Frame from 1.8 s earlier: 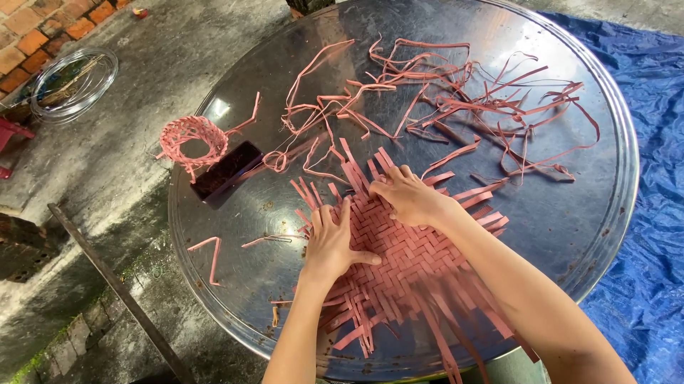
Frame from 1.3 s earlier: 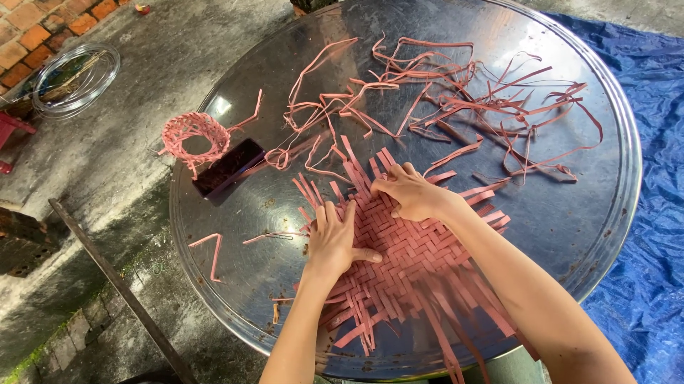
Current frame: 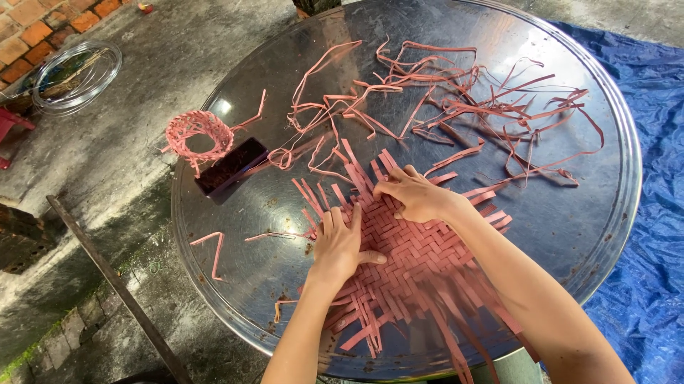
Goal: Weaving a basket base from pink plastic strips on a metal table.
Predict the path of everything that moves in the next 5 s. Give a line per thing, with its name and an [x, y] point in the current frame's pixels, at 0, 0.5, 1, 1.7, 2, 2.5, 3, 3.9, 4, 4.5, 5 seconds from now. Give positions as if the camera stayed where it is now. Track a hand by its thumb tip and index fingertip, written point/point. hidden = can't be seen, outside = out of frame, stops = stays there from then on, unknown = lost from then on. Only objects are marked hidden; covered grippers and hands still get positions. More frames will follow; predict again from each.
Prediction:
woven pink basket base: [401, 251] [400, 249] [393, 239] [391, 240] [392, 238] [393, 236] [391, 234] [393, 232] [394, 232] [386, 237] [386, 237]
single pink plastic strip: hidden hidden hidden hidden hidden hidden hidden hidden [453, 85] [383, 150] [303, 216]
left hand: [389, 264]/[357, 209] [388, 263]/[350, 205] [394, 253]/[356, 194] [391, 250]/[356, 195] [391, 248]/[357, 196] [393, 247]/[358, 199] [395, 246]/[357, 200] [396, 246]/[357, 199] [393, 239]/[354, 194] [363, 193]/[344, 155] [257, 205]/[270, 182]
right hand: [396, 218]/[376, 194] [396, 218]/[376, 190] [394, 210]/[382, 184] [392, 213]/[383, 186] [394, 213]/[383, 186] [395, 171]/[396, 150] [420, 145]/[426, 130] [441, 107]/[441, 95] [458, 92]/[451, 80] [432, 145]/[385, 159] [344, 219]/[330, 208]

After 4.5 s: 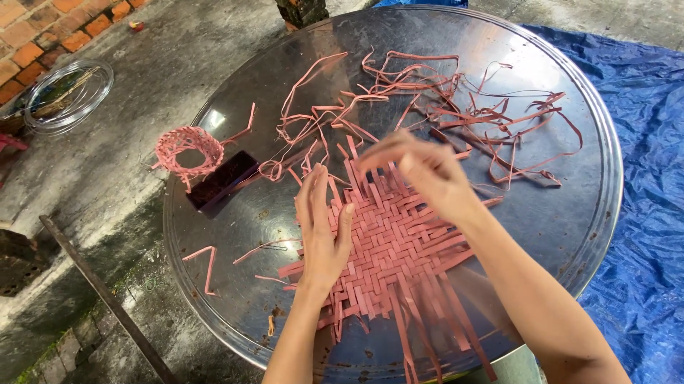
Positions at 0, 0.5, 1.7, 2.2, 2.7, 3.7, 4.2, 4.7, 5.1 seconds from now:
single pink plastic strip: [358, 162] [287, 229] [332, 200] [298, 218] [289, 211] [339, 190] [349, 213] stops
left hand: [346, 203]/[325, 167] [242, 220]/[254, 197] [296, 232]/[308, 189] [245, 217]/[219, 183] [225, 213]/[190, 189] [324, 202]/[322, 185] [362, 258]/[334, 222] stops
right hand: [403, 156]/[362, 170] [326, 231]/[312, 220] [348, 208]/[337, 211] [352, 219]/[345, 230] [362, 207]/[353, 218] [354, 198]/[354, 201] [374, 237]/[380, 227] [375, 243]/[378, 227] [374, 243]/[379, 228]

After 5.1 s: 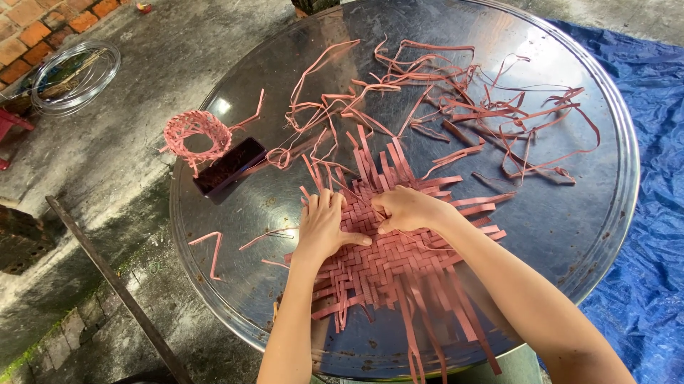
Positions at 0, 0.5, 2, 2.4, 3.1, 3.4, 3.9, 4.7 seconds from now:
single pink plastic strip: [359, 203] [359, 203] [346, 197] [346, 194] [345, 195] [345, 192] [346, 195] [363, 157]
left hand: [370, 247]/[342, 211] [371, 246]/[342, 212] [356, 249]/[323, 211] [358, 247]/[324, 212] [357, 247]/[325, 211] [358, 248]/[328, 202] [356, 247]/[328, 209] [320, 187]/[323, 187]
right hand: [383, 234]/[388, 219] [383, 233]/[386, 218] [363, 211]/[361, 205] [366, 209]/[358, 195] [363, 208]/[354, 198] [366, 205]/[351, 189] [364, 205]/[353, 195] [376, 170]/[365, 165]

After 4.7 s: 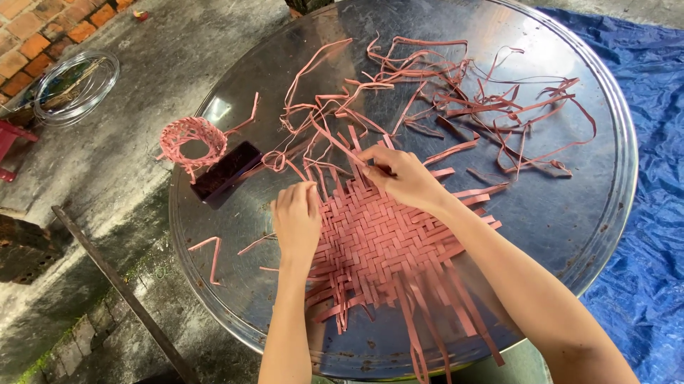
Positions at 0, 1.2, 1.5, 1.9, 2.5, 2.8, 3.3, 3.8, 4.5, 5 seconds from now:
woven pink basket base: [379, 234] [379, 232] [378, 231] [379, 231] [377, 232] [381, 231] [374, 214] [388, 263] [389, 251] [397, 267]
single pink plastic strip: [353, 157] [356, 157] [377, 120] [385, 110] [402, 308] [407, 305] [499, 229] [461, 219] [435, 240] [385, 195]
left hand: [313, 188]/[316, 188] [337, 205]/[329, 194] [349, 210]/[335, 194] [339, 197]/[336, 185] [334, 176]/[346, 177] [333, 172]/[343, 171] [279, 258]/[269, 206] [344, 339]/[326, 296] [347, 298]/[344, 243] [373, 276]/[359, 217]
right hand: [367, 170]/[356, 165] [373, 174]/[365, 173] [400, 143]/[388, 137] [409, 136]/[396, 129] [408, 336]/[434, 337] [424, 326]/[444, 337] [518, 242]/[523, 251] [490, 231]/[504, 229] [471, 239]/[449, 214] [411, 224]/[413, 211]

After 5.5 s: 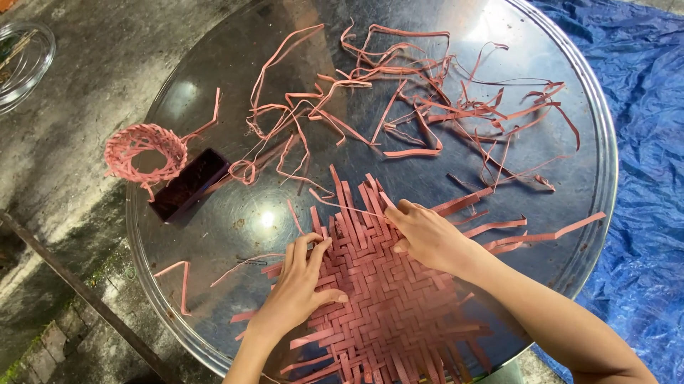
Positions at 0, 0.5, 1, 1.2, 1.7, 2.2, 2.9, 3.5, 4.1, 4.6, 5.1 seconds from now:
single pink plastic strip: [369, 212] [370, 219] [369, 222] [365, 207] [343, 213] [345, 210] [339, 215] [325, 234] [334, 213] [358, 230] [355, 234]
left hand: [350, 297]/[332, 243] [348, 298]/[332, 244] [348, 298]/[333, 240] [323, 288]/[321, 235] [315, 230]/[303, 232] [331, 226]/[324, 214] [336, 237]/[321, 207] [343, 251]/[334, 228] [342, 246]/[340, 237] [335, 246]/[343, 246] [308, 227]/[301, 228]
right hand: [400, 248]/[395, 227] [399, 246]/[399, 233] [399, 247]/[395, 234] [387, 258]/[389, 217] [365, 211]/[364, 219] [369, 213]/[367, 217] [364, 221]/[364, 227] [348, 234]/[345, 240] [358, 221]/[352, 228] [383, 221]/[371, 225] [387, 221]/[382, 228]

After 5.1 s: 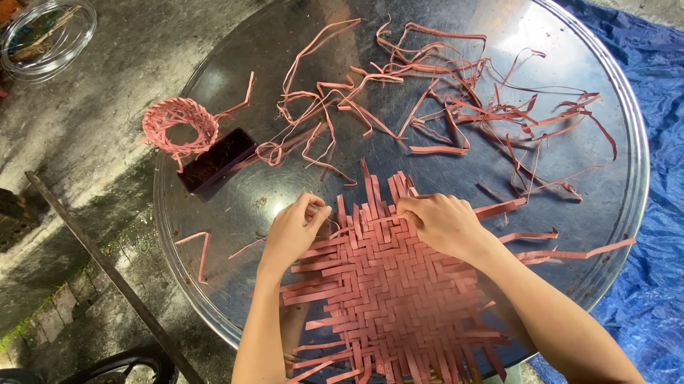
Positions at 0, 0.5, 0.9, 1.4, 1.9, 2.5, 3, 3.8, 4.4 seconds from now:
left hand: [331, 209]/[324, 210] [339, 218]/[332, 237] [341, 225]/[337, 234] [337, 227]/[336, 235] [342, 230]/[333, 221] [343, 228]/[339, 220] [341, 234]/[335, 228] [335, 243]/[332, 244] [336, 237]/[336, 236]
right hand: [410, 212]/[403, 219] [418, 209]/[408, 212] [425, 209]/[412, 206] [426, 210]/[411, 203] [426, 210]/[416, 213] [428, 212]/[421, 217] [429, 215]/[418, 216] [412, 217]/[408, 222] [393, 221]/[391, 223]

